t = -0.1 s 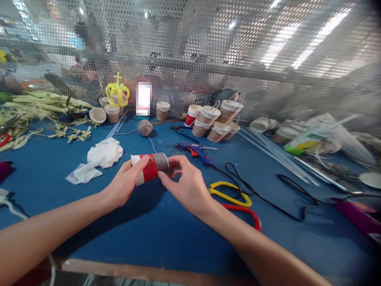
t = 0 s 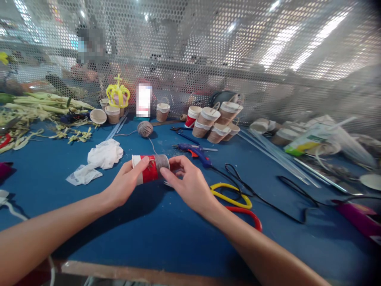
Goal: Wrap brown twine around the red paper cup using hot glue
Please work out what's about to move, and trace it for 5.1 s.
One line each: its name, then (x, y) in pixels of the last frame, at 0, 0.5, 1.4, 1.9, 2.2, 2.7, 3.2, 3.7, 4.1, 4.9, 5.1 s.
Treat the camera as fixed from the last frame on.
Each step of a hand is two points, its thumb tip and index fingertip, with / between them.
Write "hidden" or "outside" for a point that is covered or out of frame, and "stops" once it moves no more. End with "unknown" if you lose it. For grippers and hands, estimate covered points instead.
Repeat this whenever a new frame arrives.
red paper cup partly wrapped in twine: (151, 168) (152, 169) (157, 176) (152, 172) (152, 172) (150, 169) stops
blue hot glue gun: (196, 150) (196, 150) (196, 150) (194, 150) (200, 136) (199, 165) (192, 175) (192, 175) (192, 176) stops
left hand: (151, 157)/(161, 160) (153, 150)/(161, 160) (163, 166)/(158, 175) (155, 160)/(150, 176) (154, 159)/(150, 175) (153, 161)/(145, 174) (152, 162)/(151, 176) stops
right hand: (163, 168)/(166, 166) (169, 175)/(174, 180) (172, 148)/(154, 155) (199, 158)/(201, 158) (200, 149)/(202, 142) (188, 175)/(184, 175) (187, 177)/(182, 182) (184, 179)/(180, 182) (186, 179)/(183, 188) (186, 180)/(183, 191) (186, 181)/(185, 192)

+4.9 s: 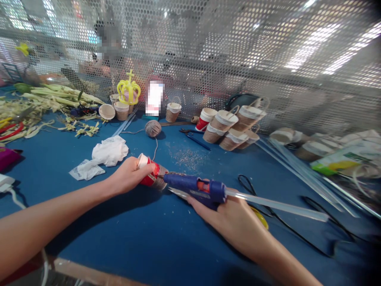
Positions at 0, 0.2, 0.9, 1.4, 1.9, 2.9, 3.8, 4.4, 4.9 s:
blue hot glue gun: (199, 188) (198, 188) (198, 188) (197, 191) (201, 184) (203, 181) (205, 180) stops
left hand: (155, 167)/(153, 180) (155, 167)/(153, 179) (155, 165)/(148, 178) (156, 165)/(146, 177) (157, 167)/(154, 181) (158, 169)/(156, 183) (158, 172)/(153, 186) stops
right hand: (193, 190)/(189, 202) (193, 191)/(191, 203) (190, 195)/(188, 199) (191, 198)/(189, 201) (194, 190)/(191, 195) (193, 188)/(193, 194) (194, 188)/(202, 203) (193, 189)/(212, 209) (194, 190)/(210, 211)

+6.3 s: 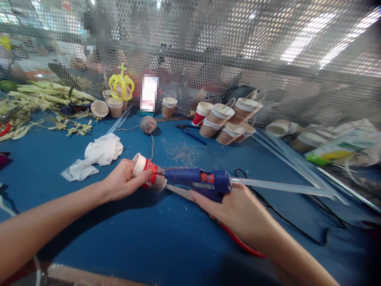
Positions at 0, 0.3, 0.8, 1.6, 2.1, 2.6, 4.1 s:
red paper cup partly wrapped in twine: (149, 173) (149, 172) (149, 171) (150, 172) (150, 172) (154, 182) (156, 189)
blue hot glue gun: (202, 180) (199, 186) (194, 192) (221, 151) (200, 145) (200, 154) (200, 154)
brown twine strand: (152, 146) (152, 146) (152, 146) (152, 146) (152, 146) (152, 146) (172, 159)
left hand: (154, 171)/(152, 184) (152, 168)/(148, 185) (152, 167)/(141, 179) (151, 165)/(139, 180) (150, 171)/(134, 182) (153, 185)/(138, 199) (159, 178)/(151, 195)
right hand: (192, 187)/(194, 194) (190, 191)/(190, 198) (188, 196)/(188, 202) (208, 158)/(212, 165) (195, 148)/(200, 157) (166, 148)/(164, 166) (169, 140)/(171, 150)

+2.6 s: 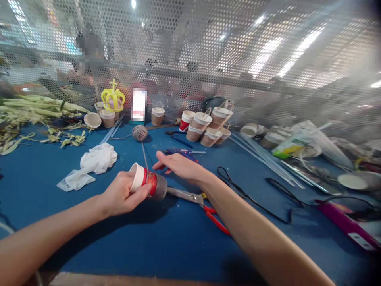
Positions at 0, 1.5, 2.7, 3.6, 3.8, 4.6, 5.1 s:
red paper cup partly wrapped in twine: (149, 183) (151, 189) (151, 191) (151, 192) (150, 192) (150, 192) (149, 177)
brown twine strand: (145, 156) (162, 161) (152, 157) (146, 160) (146, 160) (144, 162) (134, 153)
left hand: (148, 186)/(135, 199) (153, 179)/(147, 195) (150, 190)/(135, 208) (148, 192)/(132, 208) (148, 192)/(133, 208) (148, 191)/(133, 206) (147, 184)/(148, 192)
right hand: (157, 153)/(156, 169) (159, 145)/(161, 154) (152, 158)/(156, 167) (147, 167)/(153, 174) (147, 168)/(153, 174) (148, 169)/(152, 176) (162, 155)/(169, 168)

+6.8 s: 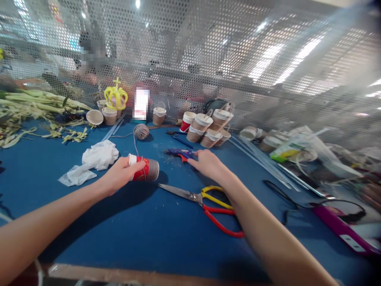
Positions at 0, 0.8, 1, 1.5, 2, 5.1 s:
blue hot glue gun: (183, 154) (190, 161) (184, 165) (184, 173) (181, 178) (177, 183)
left hand: (148, 162)/(149, 170) (145, 161)/(142, 171) (144, 162)/(142, 172) (144, 162)/(145, 172) (146, 163)/(152, 170) (144, 162)/(144, 172)
right hand: (186, 159)/(191, 160) (178, 173)/(177, 174) (176, 178)/(173, 179) (172, 181)/(176, 190) (173, 187)/(172, 189) (173, 187)/(174, 191)

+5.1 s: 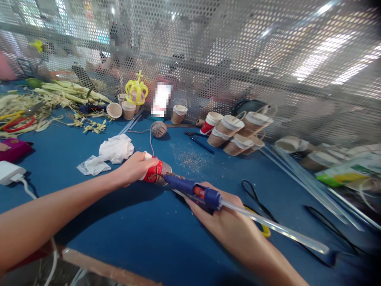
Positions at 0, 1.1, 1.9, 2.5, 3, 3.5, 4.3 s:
blue hot glue gun: (194, 191) (203, 184) (206, 180) (197, 192) (195, 193) (204, 185) (206, 176)
left hand: (159, 162)/(158, 172) (162, 165)/(163, 176) (162, 167)/(160, 178) (160, 164)/(159, 174) (160, 162)/(158, 172) (162, 166)/(161, 175) (162, 172)/(153, 183)
right hand: (189, 196)/(190, 200) (191, 191)/(205, 209) (193, 187)/(203, 202) (190, 198)/(189, 199) (191, 196)/(192, 202) (193, 190)/(197, 199) (192, 185)/(204, 204)

